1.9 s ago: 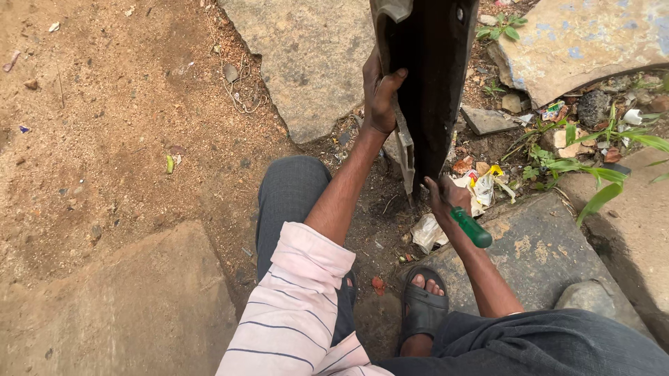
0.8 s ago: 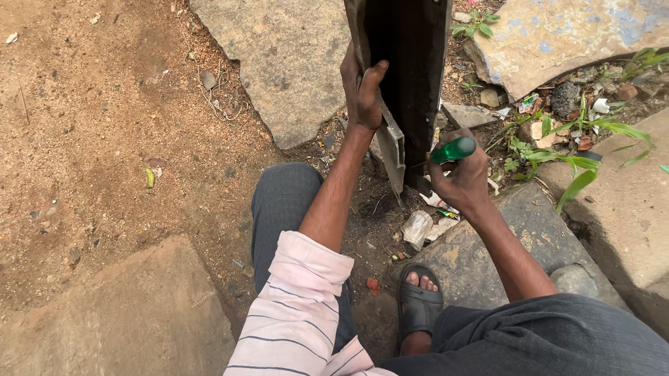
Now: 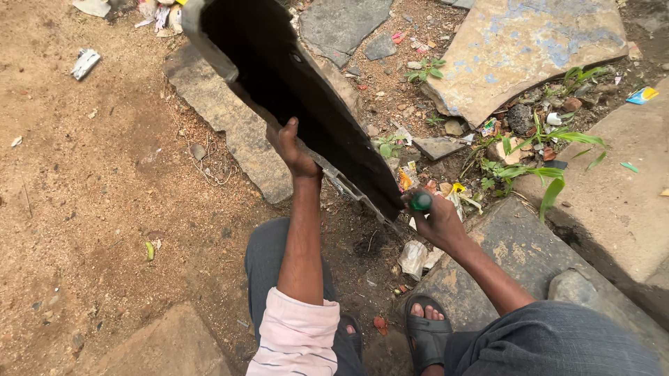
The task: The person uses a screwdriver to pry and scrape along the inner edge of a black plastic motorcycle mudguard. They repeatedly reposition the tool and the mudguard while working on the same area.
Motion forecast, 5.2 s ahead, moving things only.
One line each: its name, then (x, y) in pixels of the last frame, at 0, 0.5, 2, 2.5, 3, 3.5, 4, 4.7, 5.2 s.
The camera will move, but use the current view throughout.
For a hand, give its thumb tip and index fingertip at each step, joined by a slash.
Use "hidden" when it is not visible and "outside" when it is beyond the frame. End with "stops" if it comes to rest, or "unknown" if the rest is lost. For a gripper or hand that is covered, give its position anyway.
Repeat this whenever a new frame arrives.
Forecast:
black plastic mudguard: (298, 104) (299, 156) (281, 172) (309, 147) (297, 151) (310, 144) (306, 127) (308, 119) (309, 116)
green-handled screwdriver: (417, 203) (454, 229) (442, 247) (416, 221) (372, 221) (374, 212) (369, 198) (373, 204) (374, 179)
left hand: (293, 124)/(278, 107) (285, 162)/(295, 144) (249, 169)/(248, 133) (272, 134)/(278, 129) (270, 130)/(272, 131) (279, 128)/(282, 126) (283, 120)/(288, 122) (281, 116)/(291, 116) (287, 120)/(296, 121)
right hand: (411, 191)/(408, 185) (448, 245)/(443, 211) (466, 261)/(453, 242) (444, 236)/(426, 219) (397, 244)/(380, 231) (397, 232)/(385, 214) (397, 228)/(383, 208) (387, 228)/(373, 196) (397, 223)/(383, 189)

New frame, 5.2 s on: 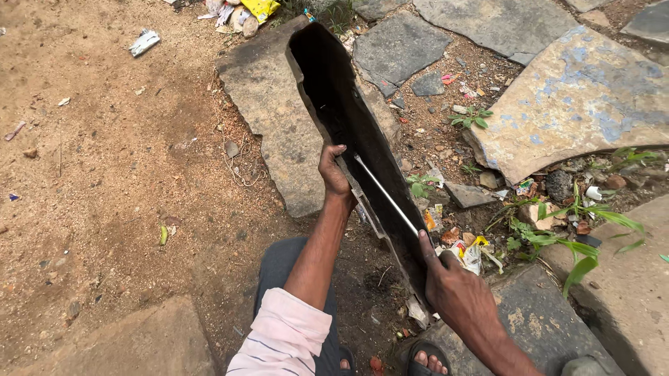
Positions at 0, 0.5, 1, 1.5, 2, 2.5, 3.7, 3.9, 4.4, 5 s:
black plastic mudguard: (359, 151) (394, 165) (516, 169) (521, 171) (486, 232) (460, 270) (392, 248) (390, 249) (394, 244) (398, 245)
green-handled screwdriver: (412, 227) (448, 249) (511, 299) (510, 298) (592, 249) (572, 286) outside outside outside outside
left hand: (337, 152)/(344, 154) (371, 154)/(365, 129) (507, 136)/(506, 67) (511, 144)/(509, 85) (468, 226)/(427, 197) (470, 330)/(464, 304) (442, 322)/(446, 320) (441, 325)/(447, 321) (447, 315)/(449, 314) (447, 312)/(451, 309)
right hand: (428, 277)/(420, 238) (478, 297)/(468, 263) (514, 328)/(519, 294) (507, 327)/(511, 292) (582, 289)/(563, 287) (557, 331)/(542, 282) outside outside outside outside

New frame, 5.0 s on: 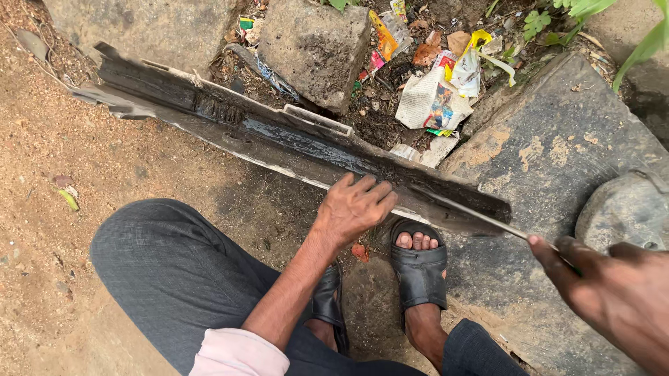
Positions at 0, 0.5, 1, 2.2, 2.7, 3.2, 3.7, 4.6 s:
black plastic mudguard: (295, 141) (289, 147) (292, 152) (296, 133) (310, 134) (275, 114) (282, 121) (298, 146)
green-handled screwdriver: (517, 233) (568, 238) (509, 226) (540, 230) (463, 194) (444, 191) (597, 240) (547, 239)
left hand: (382, 200)/(386, 195) (378, 197)/(387, 187) (380, 207)/(382, 203) (382, 198)/(389, 190) (395, 192)/(396, 191) (346, 157)/(400, 117) (335, 191)/(381, 138) (363, 210)/(395, 160)
right hand: (575, 274)/(546, 244) (584, 257)/(601, 271) (571, 260)/(536, 221) (647, 296)/(574, 251) (527, 211)/(516, 201) (476, 231)/(504, 218) (590, 243)/(586, 231) (654, 260)/(600, 258)

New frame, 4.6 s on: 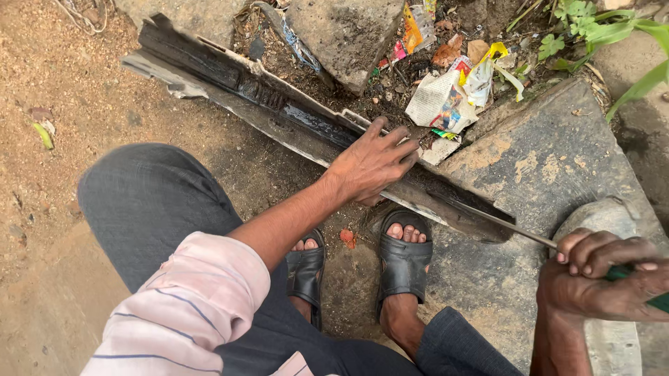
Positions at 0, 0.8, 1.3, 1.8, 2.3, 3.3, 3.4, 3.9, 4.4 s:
black plastic mudguard: (319, 125) (319, 131) (347, 165) (324, 134) (326, 133) (336, 139) (330, 136) (331, 136) (348, 122)
green-handled screwdriver: (559, 247) (605, 280) (598, 288) (590, 297) (583, 272) (561, 275) (564, 279) (542, 214) (607, 258)
left hand: (372, 201)/(413, 155) (370, 202)/(404, 155) (412, 209)/(434, 178) (406, 190)/(432, 163) (408, 192)/(439, 162) (409, 187)/(442, 157) (409, 180)/(440, 154) (418, 185)/(439, 161) (431, 185)/(435, 168)
right hand: (663, 274)/(608, 269) outside/(637, 310) (583, 198)/(573, 216) (629, 317)/(638, 331) (614, 266)/(615, 287) (528, 270)/(544, 281) (524, 287)/(543, 283) (558, 241)/(564, 228) (666, 283)/(618, 253)

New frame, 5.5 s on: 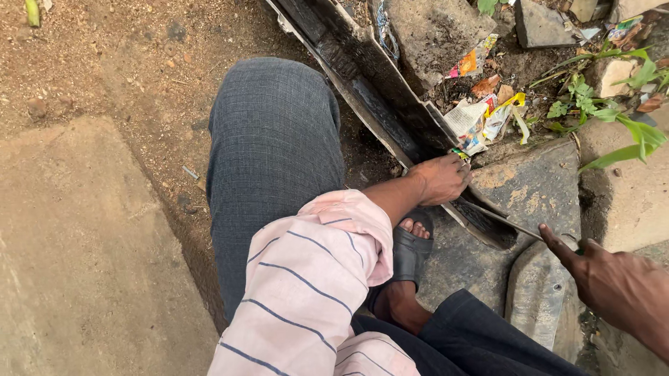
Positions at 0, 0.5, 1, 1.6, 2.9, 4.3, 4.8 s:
black plastic mudguard: (392, 110) (396, 114) (400, 121) (402, 123) (381, 84) (369, 112) (375, 116)
green-handled screwdriver: (538, 237) (535, 257) (577, 283) (536, 247) (537, 278) hidden hidden
left hand: (450, 189)/(463, 169) (458, 190)/(477, 169) (451, 186)/(469, 167) (452, 189)/(473, 169) (456, 193)/(489, 206) (430, 182)/(450, 178) (435, 193)/(462, 188)
right hand: (590, 269)/(559, 246) (592, 303)/(565, 273) (594, 292)/(596, 287) (581, 297)/(560, 267) (521, 259)/(508, 262) unknown

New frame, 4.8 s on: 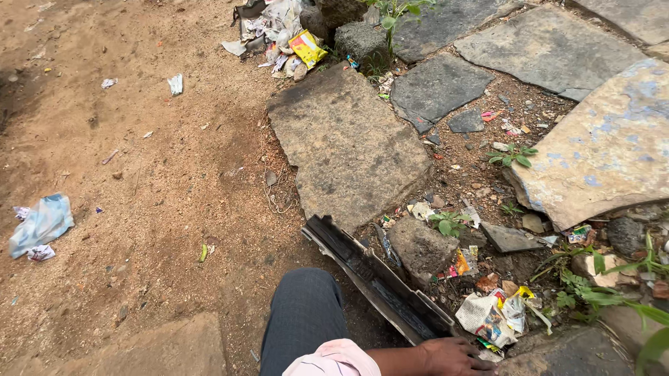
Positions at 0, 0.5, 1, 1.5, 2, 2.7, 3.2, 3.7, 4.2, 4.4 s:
black plastic mudguard: (397, 298) (410, 313) (414, 324) (405, 305) (401, 302) (413, 313) (427, 312) (428, 310) (424, 310) (421, 312)
left hand: outside/(498, 372) outside outside outside stops

